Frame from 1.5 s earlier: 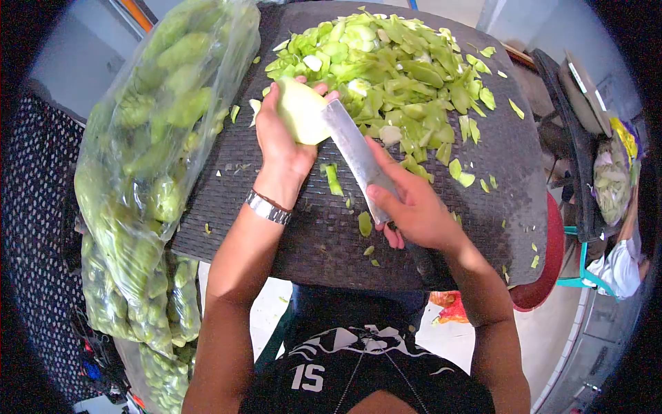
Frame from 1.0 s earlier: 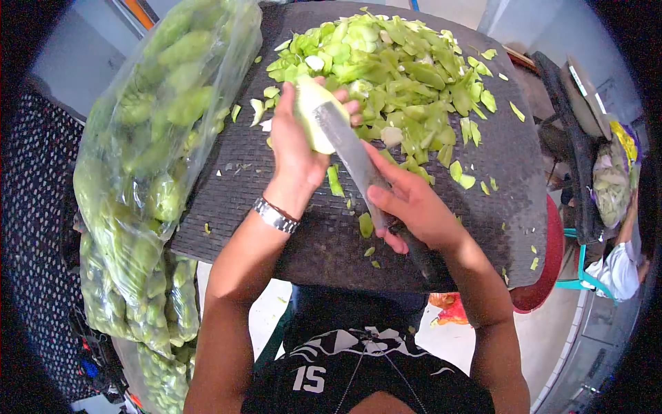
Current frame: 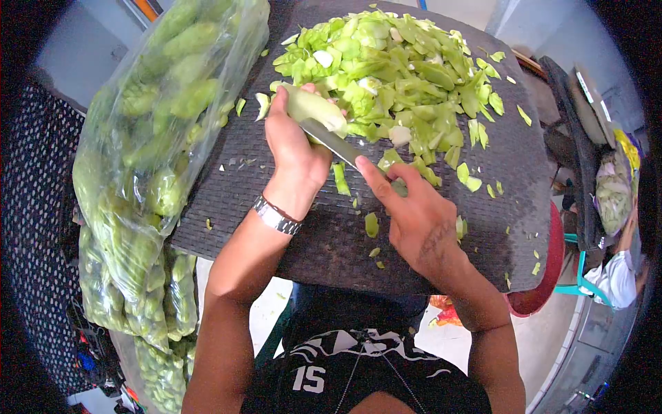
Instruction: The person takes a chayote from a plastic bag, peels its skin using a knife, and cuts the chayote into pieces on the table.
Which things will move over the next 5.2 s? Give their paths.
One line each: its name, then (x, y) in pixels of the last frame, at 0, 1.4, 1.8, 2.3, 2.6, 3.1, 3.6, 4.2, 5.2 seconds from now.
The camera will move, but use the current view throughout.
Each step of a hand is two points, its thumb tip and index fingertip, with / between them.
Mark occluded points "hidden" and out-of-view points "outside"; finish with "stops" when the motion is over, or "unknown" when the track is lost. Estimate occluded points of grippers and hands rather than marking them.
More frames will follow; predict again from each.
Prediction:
large steel knife with black handle: (357, 160) (373, 150) (377, 151) (454, 131) (458, 131) (448, 131) (453, 143) (451, 142) (508, 151)
pale peeled chayote: (314, 111) (327, 124) (360, 143) (400, 155) (417, 164) (592, 255) hidden hidden hidden
left hand: (281, 90)/(307, 87) (281, 88)/(309, 91) (330, 96)/(354, 101) (402, 166)/(393, 121) (420, 173)/(417, 148) (600, 218)/(595, 211) (254, 102)/(246, 109) (197, 105)/(199, 78) (393, 163)/(413, 138)
right hand: (398, 206)/(361, 161) (408, 205)/(374, 152) (401, 200)/(381, 147) (458, 154)/(460, 126) (458, 150)/(461, 134) (446, 153)/(454, 132) (448, 144)/(446, 134) (449, 145)/(446, 141) (518, 135)/(485, 126)

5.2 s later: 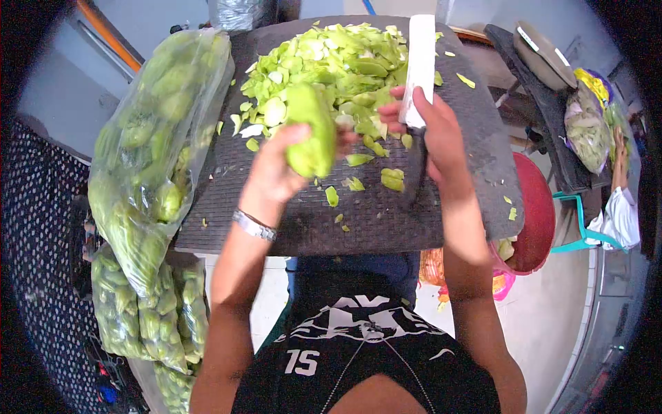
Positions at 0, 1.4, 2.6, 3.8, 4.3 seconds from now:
large steel knife with black handle: (418, 101) (269, 70) (368, 59) (331, 91) (358, 99)
green chayote: (310, 130) (273, 110) (316, 109) (335, 130) (288, 120)
pile of green chayote peels: (336, 77) (340, 61) (329, 67) stops
left hand: (309, 128)/(333, 113) (290, 133)/(287, 98) (323, 105)/(327, 89) (344, 138)/(324, 114) (266, 89)/(286, 91)
right hand: (418, 84)/(395, 89) (348, 83)/(384, 56) (369, 79)/(384, 81) (339, 102)/(346, 108) (360, 95)/(363, 113)

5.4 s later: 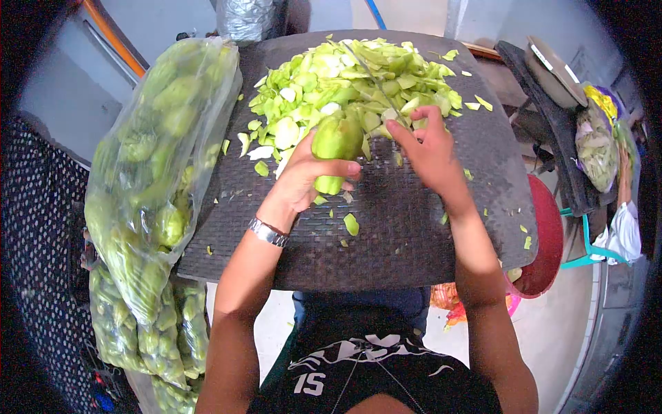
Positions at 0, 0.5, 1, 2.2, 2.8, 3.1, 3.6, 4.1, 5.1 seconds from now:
large steel knife with black handle: (391, 103) (339, 162) (338, 159) (345, 157) (344, 174) (356, 128) (373, 109) (335, 174) (367, 131)
green chayote: (336, 150) (337, 142) (347, 145) (345, 162) (359, 175) (365, 187) (322, 140) (344, 157) (341, 157)
left hand: (357, 171)/(351, 129) (348, 165)/(322, 122) (365, 182)/(335, 128) (361, 185)/(361, 152) (358, 215)/(359, 153) (364, 222)/(364, 160) (289, 114)/(335, 115) (324, 119)/(365, 135) (314, 116)/(358, 136)
right hand: (391, 122)/(413, 115) (347, 186)/(370, 110) (351, 184)/(364, 115) (372, 178)/(375, 115) (370, 192)/(364, 148) (375, 144)/(375, 144) (383, 128)/(398, 117) (345, 194)/(362, 128) (392, 136)/(406, 133)

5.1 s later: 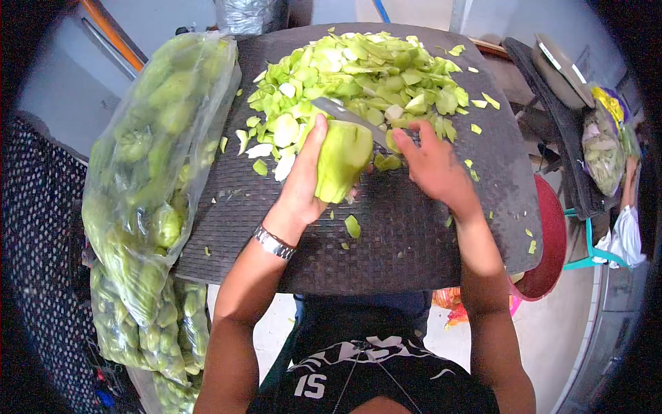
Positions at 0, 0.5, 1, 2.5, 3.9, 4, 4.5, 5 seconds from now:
large steel knife with black handle: (370, 129) (389, 120) (389, 122) (370, 119) (325, 182) (328, 178) (343, 153) (387, 112)
green chayote: (342, 158) (299, 142) (350, 163) (356, 167) (338, 150) (339, 148) (344, 156) (343, 153)
left hand: (313, 115)/(360, 135) (253, 119)/(301, 106) (325, 130)/(359, 131) (335, 137)/(360, 140) (306, 133)/(332, 124) (308, 130)/(333, 122) (319, 134)/(335, 123) (320, 130)/(343, 124)
right hand: (397, 135)/(411, 132) (406, 122)/(395, 135) (405, 115)/(366, 144) (378, 144)/(405, 148) (336, 205)/(370, 171) (336, 203)/(371, 170) (356, 180)/(389, 163) (401, 129)/(425, 152)

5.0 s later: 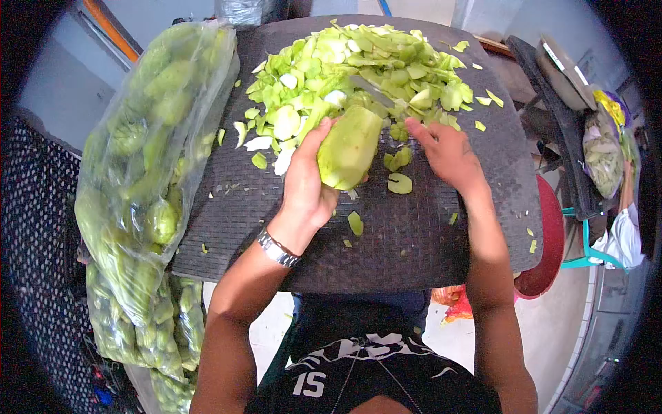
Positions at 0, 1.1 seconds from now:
large steel knife with black handle: (393, 106) (405, 99)
green chayote: (349, 147) (333, 139)
left hand: (325, 122)/(348, 117) (312, 112)/(338, 117)
right hand: (408, 124)/(430, 148) (422, 118)/(436, 139)

